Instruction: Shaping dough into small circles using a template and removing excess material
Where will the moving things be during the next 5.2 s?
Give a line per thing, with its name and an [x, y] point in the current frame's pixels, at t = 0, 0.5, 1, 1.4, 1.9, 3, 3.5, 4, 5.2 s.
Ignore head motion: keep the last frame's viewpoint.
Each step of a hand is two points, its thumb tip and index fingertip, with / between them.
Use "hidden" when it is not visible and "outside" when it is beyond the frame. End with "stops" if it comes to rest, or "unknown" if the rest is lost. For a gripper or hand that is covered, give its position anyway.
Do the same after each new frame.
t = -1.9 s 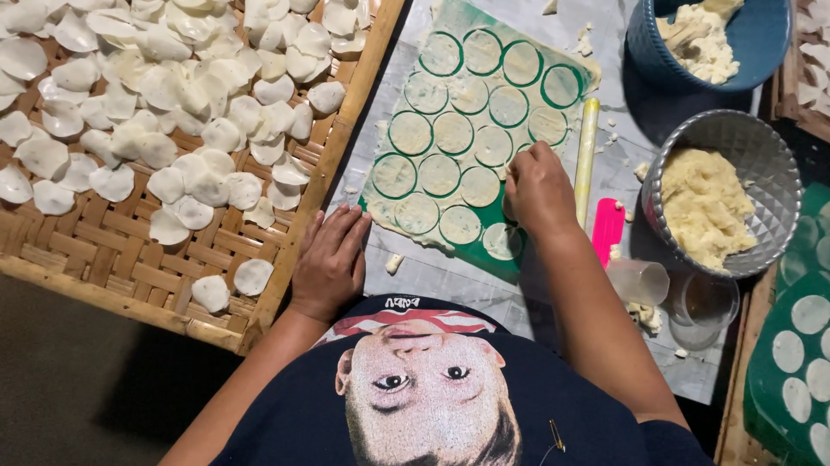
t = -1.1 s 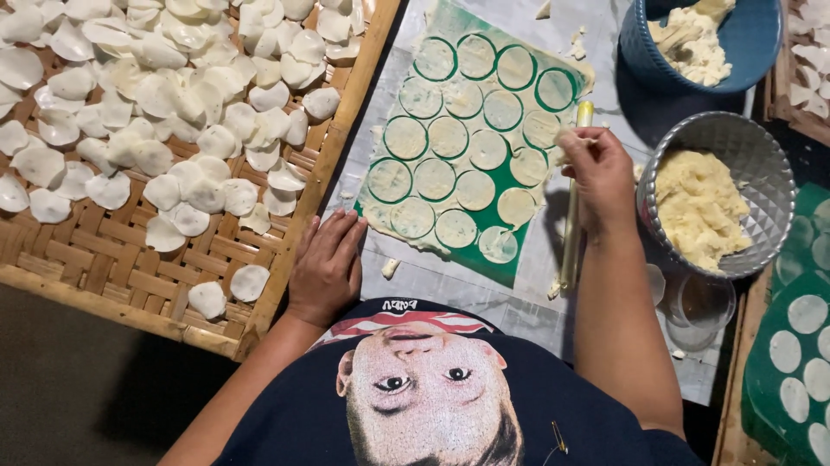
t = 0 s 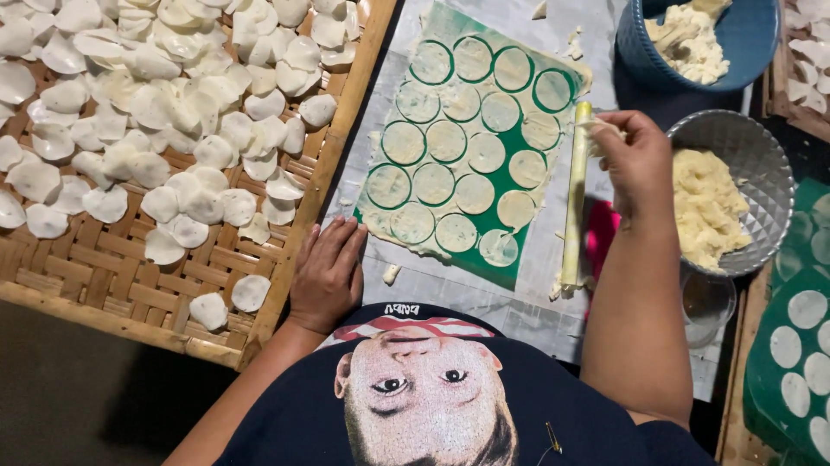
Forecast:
wad of excess dough trimmings: [599, 135] [530, 113] [571, 73] [537, 99] [569, 58] [606, 41] [553, 50] [523, 4] [484, 29]
right hand: [595, 129]/[598, 122] [524, 120]/[531, 113] [559, 79]/[557, 73] [531, 109]/[538, 104] [580, 60]/[573, 49] [624, 31]/[625, 15] [557, 53]/[559, 52] [523, 8]/outside [491, 35]/[484, 39]

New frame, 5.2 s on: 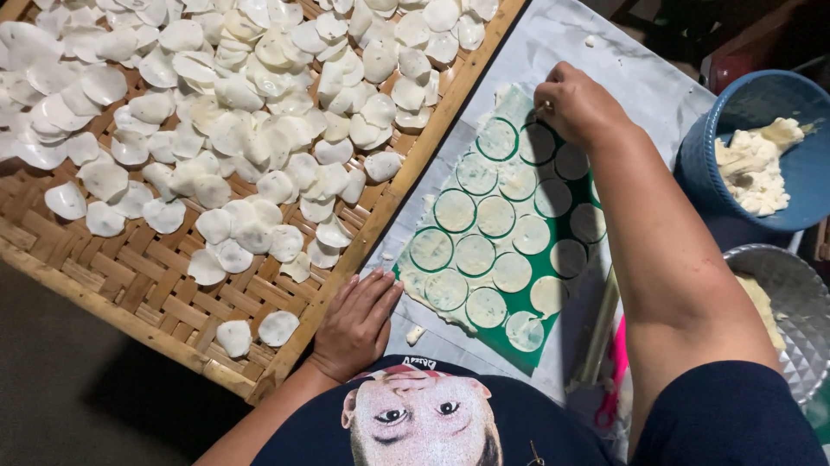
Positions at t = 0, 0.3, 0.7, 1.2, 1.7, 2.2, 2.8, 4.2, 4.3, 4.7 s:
wad of excess dough trimmings: [543, 105] [550, 68] [550, 82] [550, 97] [552, 74] [565, 69] [586, 61] hidden hidden hidden
left hand: [389, 312]/[399, 279] [390, 314]/[398, 281] [390, 312]/[398, 278] [388, 317]/[399, 284] [387, 317]/[398, 283] [385, 317]/[396, 284] [387, 320]/[396, 285] [403, 324]/[410, 293] [412, 331]/[418, 302] [419, 330]/[427, 315]
right hand: [549, 111]/[542, 113] [543, 84]/[532, 75] [547, 105]/[542, 107] [557, 104]/[539, 103] [533, 77]/[535, 75] [527, 108]/[523, 108] [605, 49]/[606, 40] [461, 327]/[466, 325] [452, 322]/[459, 316] [454, 316]/[456, 315]

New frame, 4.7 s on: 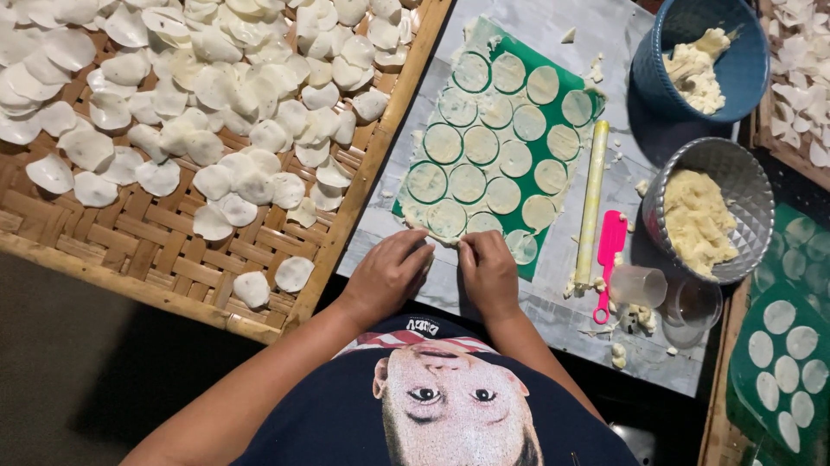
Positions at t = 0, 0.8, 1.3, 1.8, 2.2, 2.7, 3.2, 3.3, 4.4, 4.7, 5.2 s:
small dough lump: [444, 261] [444, 261] [444, 261] [444, 261] [444, 261] [444, 261] [444, 261] [444, 261] [461, 251] hidden hidden
strip of excess dough: [441, 239] [446, 238] [441, 239] [441, 226] [434, 214] [433, 209] [431, 208] [429, 206] [423, 194] [446, 241] [474, 268]
left hand: [429, 260]/[436, 244] [430, 237]/[430, 225] [430, 232]/[428, 228] [440, 239]/[432, 227] [428, 221]/[428, 209] [424, 212]/[423, 207] [427, 209]/[419, 203] [422, 206]/[419, 198] [416, 204]/[423, 188] [436, 250]/[446, 233] [457, 275]/[468, 244]
right hand: [460, 244]/[462, 243] [447, 252]/[455, 245] [445, 260]/[439, 248] [463, 260]/[459, 256] [467, 259]/[461, 255] [465, 260]/[461, 256] [465, 261]/[460, 257] [464, 262]/[460, 257] [450, 263]/[460, 258] [448, 257]/[458, 254] [468, 270]/[482, 273]

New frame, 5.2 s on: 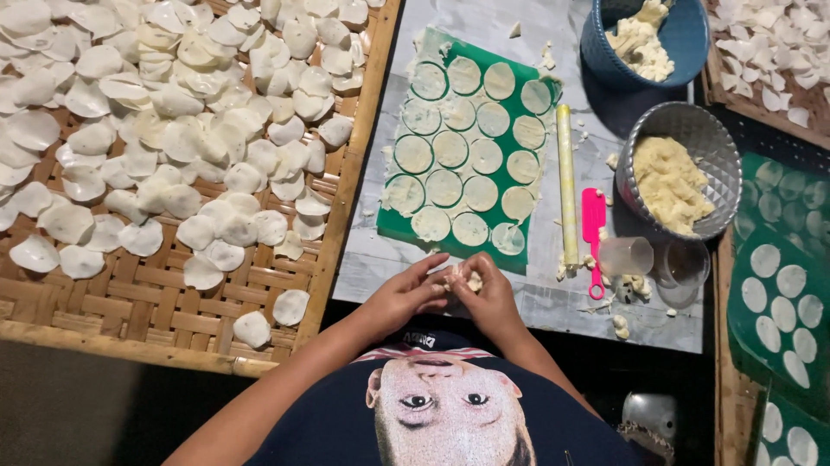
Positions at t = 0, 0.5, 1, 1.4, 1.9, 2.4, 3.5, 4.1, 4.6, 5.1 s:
wad of excess dough trimmings: [472, 281] [547, 239] [549, 252] [550, 263] stops
clump of dough trimmings: hidden hidden [525, 200] [566, 165] [543, 135] [565, 113] [539, 72] [546, 58] stops
left hand: [437, 290]/[444, 257] [393, 257]/[391, 225] [396, 257]/[385, 224] stops
right hand: [449, 282]/[464, 282] [536, 259]/[536, 246] [526, 211]/[522, 202] [573, 168]/[574, 163] [547, 144]/[547, 132] [581, 98]/[580, 96] [537, 89]/[546, 77] [552, 66]/[554, 67] [489, 102]/[490, 96] [475, 109]/[483, 106]

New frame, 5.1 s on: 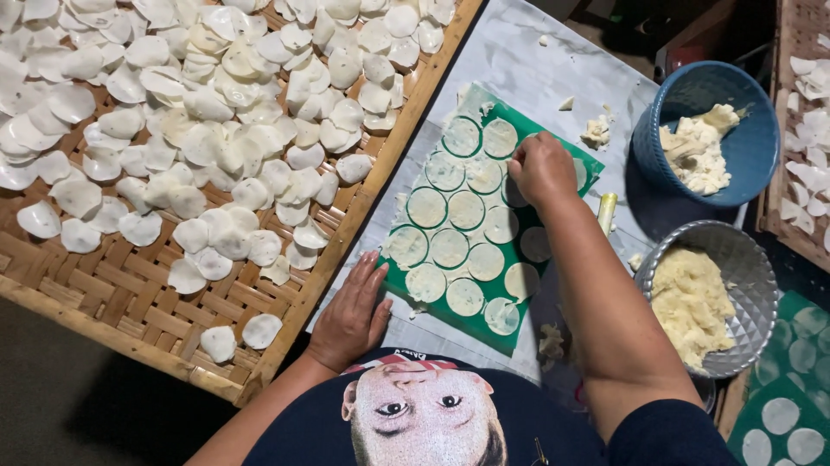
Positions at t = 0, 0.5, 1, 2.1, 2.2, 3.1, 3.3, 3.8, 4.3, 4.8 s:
bunch of dough scraps: [514, 160] [528, 151] [501, 200] [494, 204] [494, 207] [483, 230] [511, 222] [462, 274] [456, 274] [533, 246]
right hand: [511, 165]/[520, 163] [533, 152]/[536, 140] [499, 203]/[500, 199] [492, 205]/[501, 204] [494, 209]/[500, 207] [485, 239]/[492, 235] [504, 226]/[504, 212] [464, 280]/[464, 274] [457, 279]/[465, 274] [547, 230]/[533, 229]

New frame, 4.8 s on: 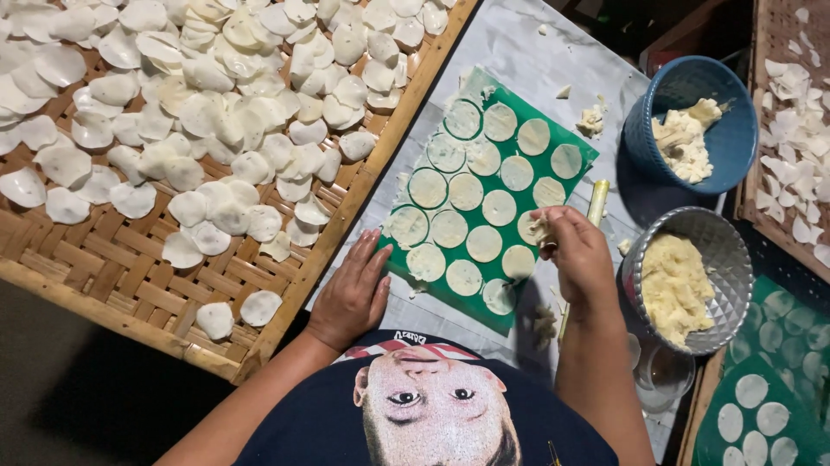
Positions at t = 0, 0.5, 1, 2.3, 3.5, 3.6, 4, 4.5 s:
bunch of dough scraps: [537, 229] [607, 187] [598, 118] hidden hidden hidden hidden hidden
pinch of dough scraps: hidden [483, 82] [483, 82] [485, 76] [488, 87] [480, 88] [474, 73] [445, 94]
right hand: [552, 213]/[537, 212] [602, 193]/[605, 175] [617, 103]/[622, 106] [489, 91]/[487, 82] [489, 103]/[488, 94] [488, 97]/[486, 94] [484, 72]/[488, 61] [453, 100]/[454, 97]

